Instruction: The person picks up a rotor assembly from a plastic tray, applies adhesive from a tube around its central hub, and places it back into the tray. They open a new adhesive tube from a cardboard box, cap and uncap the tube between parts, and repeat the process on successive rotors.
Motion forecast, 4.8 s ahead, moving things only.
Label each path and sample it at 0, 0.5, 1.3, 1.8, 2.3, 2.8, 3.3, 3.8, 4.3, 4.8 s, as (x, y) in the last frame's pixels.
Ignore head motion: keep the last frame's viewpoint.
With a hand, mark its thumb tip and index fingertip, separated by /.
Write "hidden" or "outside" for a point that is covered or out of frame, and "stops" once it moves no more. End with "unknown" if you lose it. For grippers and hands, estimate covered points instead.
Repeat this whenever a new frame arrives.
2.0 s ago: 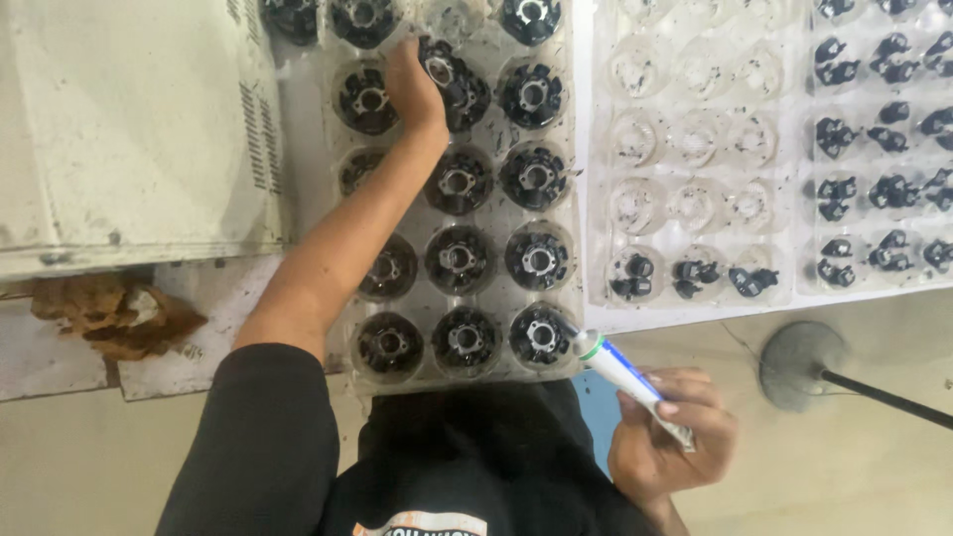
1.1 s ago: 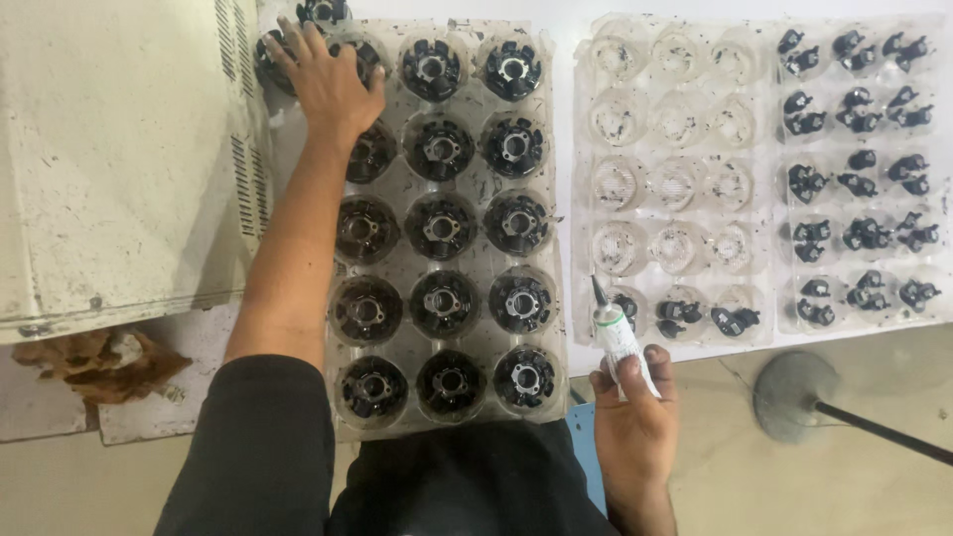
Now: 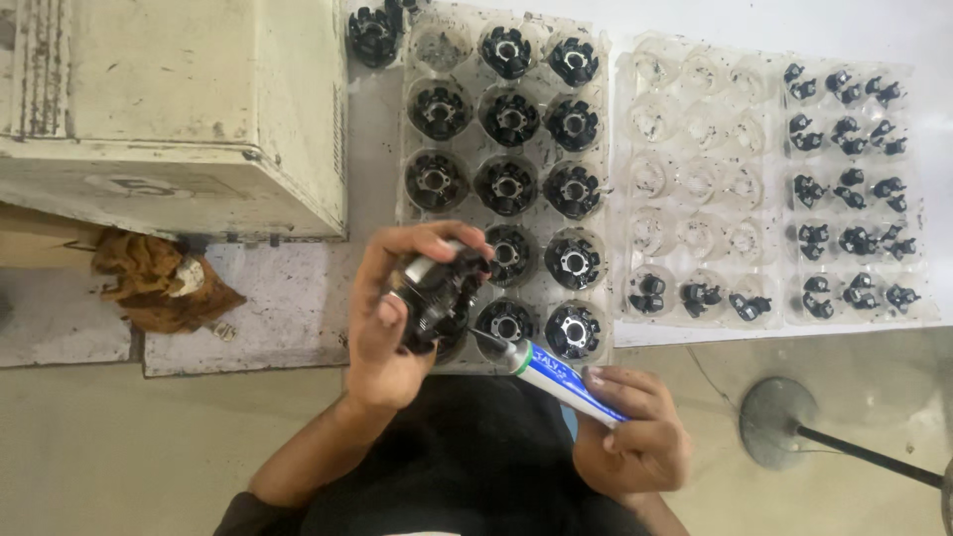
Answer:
blue and white adhesive tube: (563, 383) (560, 396) (566, 394) (572, 394) (580, 389) (577, 381) (619, 349) (675, 319) (745, 270) (748, 258)
black rotor with metal hub: (439, 295) (451, 321) (474, 319) (469, 318) (477, 313) (473, 303) (457, 198) (429, 44) stops
left hand: (394, 304)/(443, 262) (421, 348)/(467, 298) (453, 323)/(489, 287) (425, 316)/(472, 283) (422, 288)/(473, 261) (423, 267)/(473, 252) (428, 166)/(453, 164) outside (449, 15)/outside (640, 178)/(647, 158)
right hand: (570, 382)/(617, 428) (577, 392)/(609, 446) (599, 395)/(615, 449) (598, 397)/(622, 449) (610, 391)/(625, 443) (604, 379)/(622, 433) (622, 359)/(662, 398) (676, 329)/(719, 360) (750, 284)/(794, 302) (756, 273)/(784, 286)

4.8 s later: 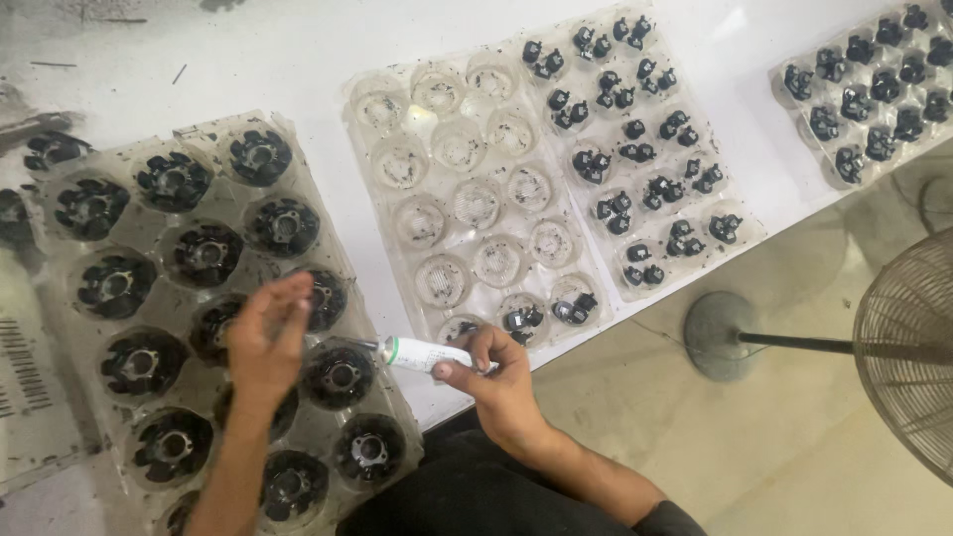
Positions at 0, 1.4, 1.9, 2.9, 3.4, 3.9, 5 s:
blue and white adhesive tube: (430, 357) (494, 292) (471, 291) (349, 440) outside outside hidden
mostly empty clear plastic tray: (475, 204) (452, 144) (416, 32) (408, 12) (441, 64) stops
clear tray of small black parts: (636, 144) (636, 144) (636, 144) (636, 144) (636, 144) (641, 138) (681, 116)
left hand: (304, 302)/(303, 277) (503, 293)/(495, 281) (477, 288)/(473, 282) (360, 395)/(370, 417) outside outside (367, 478)/(356, 494)
right hand: (444, 372)/(480, 370) (520, 274)/(526, 224) (473, 156)/(478, 94) (386, 153)/(378, 133) (446, 158)/(432, 145) (579, 173)/(568, 142) (618, 145)/(615, 114)

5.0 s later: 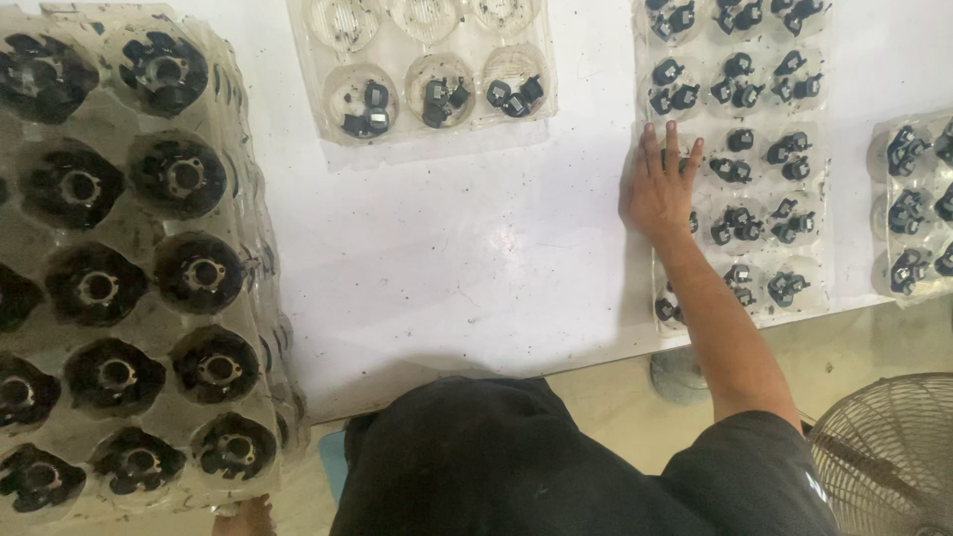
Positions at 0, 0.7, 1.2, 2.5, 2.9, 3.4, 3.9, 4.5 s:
blue and white adhesive tube: hidden outside (153, 527) outside (46, 490) (273, 392) (316, 314) (329, 334)
black rotor with metal hub: (42, 77) (42, 77) (42, 77) (19, 33) (457, 165) (624, 271) (633, 284) (625, 269)
black rotor with metal hub: outside outside outside outside (390, 85) (601, 198) (621, 213) (619, 201)
clear tray of black rotors: (95, 286) (99, 279) (106, 267) (106, 280) (323, 298) (472, 317) (488, 300) (489, 303)
left hand: (239, 461)/(227, 469) (125, 516)/(137, 505) (156, 490)/(142, 490) outside (103, 490)/(69, 474) (304, 403)/(272, 385) (325, 335)/(305, 325) (359, 334)/(349, 315)
right hand: (637, 179)/(648, 139) (419, 133)/(403, 111) (31, 21)/outside outside (484, 119)/(506, 131) (665, 261)/(675, 267) (679, 276)/(686, 286) (663, 278)/(682, 280)

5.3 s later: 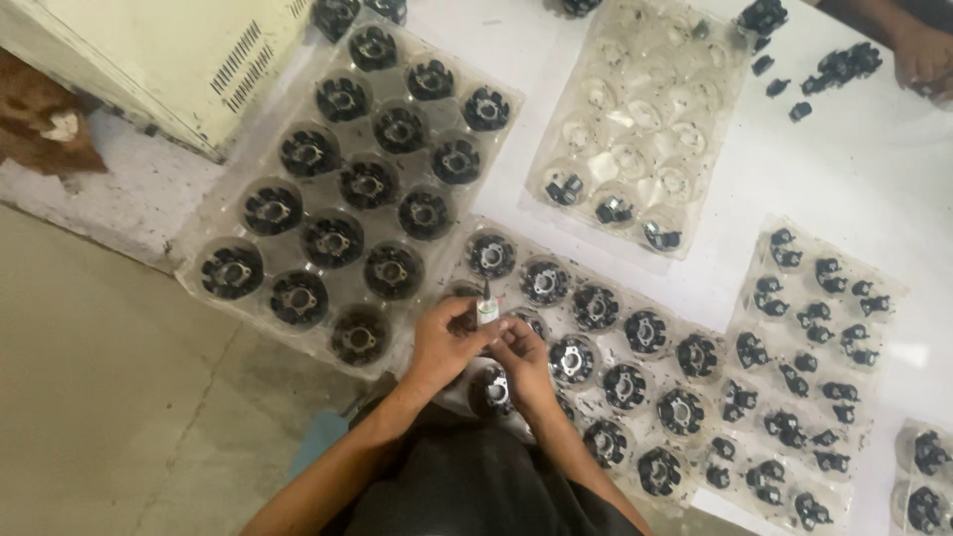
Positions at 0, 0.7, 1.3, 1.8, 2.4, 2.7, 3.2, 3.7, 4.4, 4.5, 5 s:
blue and white adhesive tube: (487, 310) (415, 252) (439, 269) (470, 345) (449, 410) (450, 422) (409, 430) (402, 448) stops
black rotor with metal hub: (424, 213) (424, 213) (424, 213) (424, 213) (424, 213) (414, 231) (308, 371) (325, 407) (341, 397) (342, 397) (348, 380)
left hand: (502, 323)/(493, 305) (349, 233)/(345, 211) (364, 304)/(368, 287) (315, 188)/(313, 181) (404, 232)/(404, 225) (420, 255)/(409, 228) (270, 383)/(305, 339) (302, 417)/(329, 394) (314, 398)/(343, 384) (314, 397)/(343, 384) (300, 369)/(334, 358)
right hand: (492, 336)/(491, 322) (418, 260)/(434, 257) (441, 276)/(463, 282) (469, 350)/(492, 362) (446, 421)/(465, 437) (446, 433)/(465, 449) (412, 437)/(427, 462) (410, 450)/(412, 483) stops

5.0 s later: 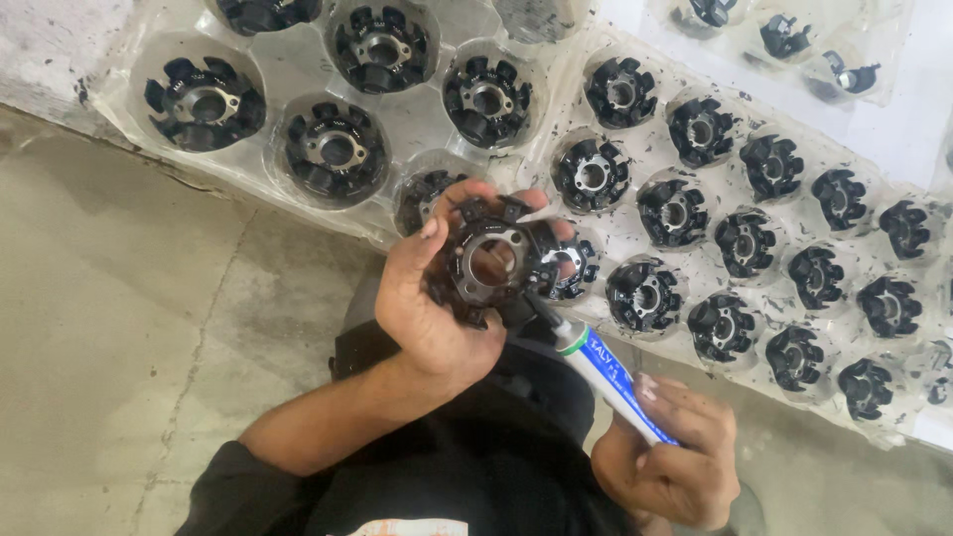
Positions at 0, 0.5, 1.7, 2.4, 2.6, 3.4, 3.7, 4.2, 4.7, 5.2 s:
blue and white adhesive tube: (614, 383) (616, 388) (691, 385) (705, 372) (715, 372) (741, 380) (785, 317) outside outside outside
black rotor with metal hub: (494, 262) (501, 274) outside stops
mostly empty clear plastic tray: (785, 30) (785, 30) (785, 30) (785, 30) (785, 30) (785, 30) (785, 30) (785, 30) outside outside
left hand: (426, 223)/(491, 200) (447, 232)/(504, 215) outside/(661, 11) (780, 124)/(790, 117) (719, 124)/(734, 90) outside/(775, 39) (859, 38)/(801, 49) (706, 205)/(700, 204) (805, 230)/(791, 218) (862, 105)/(807, 95)
right hand: (635, 380)/(655, 445) (632, 382)/(657, 448) (686, 394)/(714, 448) (702, 383)/(722, 424) (710, 385)/(728, 427) (741, 401)/(751, 417) (782, 332)/(784, 302) outside outside outside

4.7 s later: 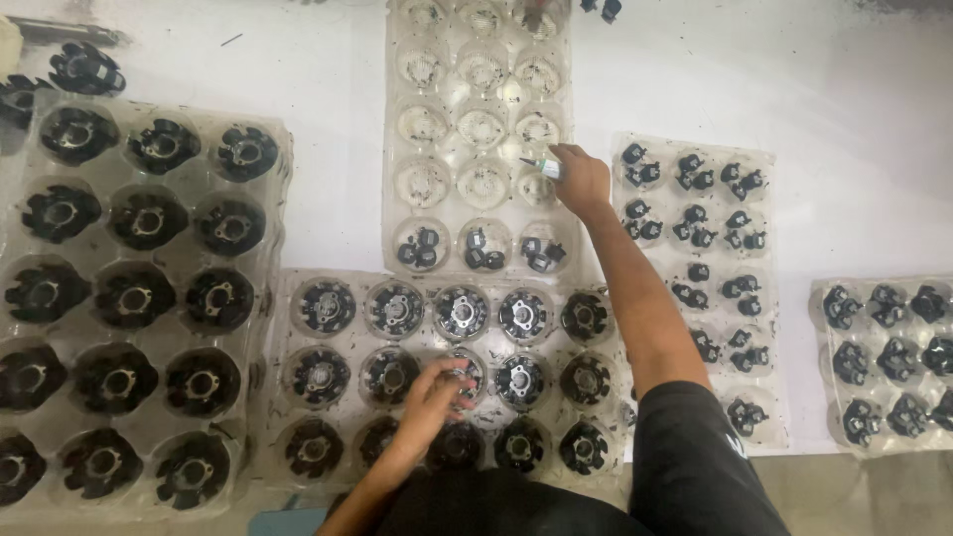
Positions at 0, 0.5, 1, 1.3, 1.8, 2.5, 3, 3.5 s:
blue and white adhesive tube: (551, 168) (546, 136) (540, 152) (550, 183) (606, 339) (794, 373) (776, 325) (569, 361)
mostly empty clear plastic tray: (479, 127) (487, 110) (486, 113) (501, 120) (572, 248) (704, 288) (689, 267) (700, 250)
left hand: (459, 383)/(463, 366) (482, 277)/(464, 264) (455, 239)/(436, 239) (433, 275)/(416, 276) (449, 385)/(433, 371) (651, 443)/(652, 443) (701, 480)/(697, 477) (476, 415)/(472, 392)
right hand: (547, 172)/(547, 141) (531, 136)/(551, 125) (545, 149)/(548, 142) (559, 186)/(560, 173) (611, 348)/(620, 333) (788, 363)/(794, 355) (749, 318)/(767, 325) (572, 380)/(559, 352)

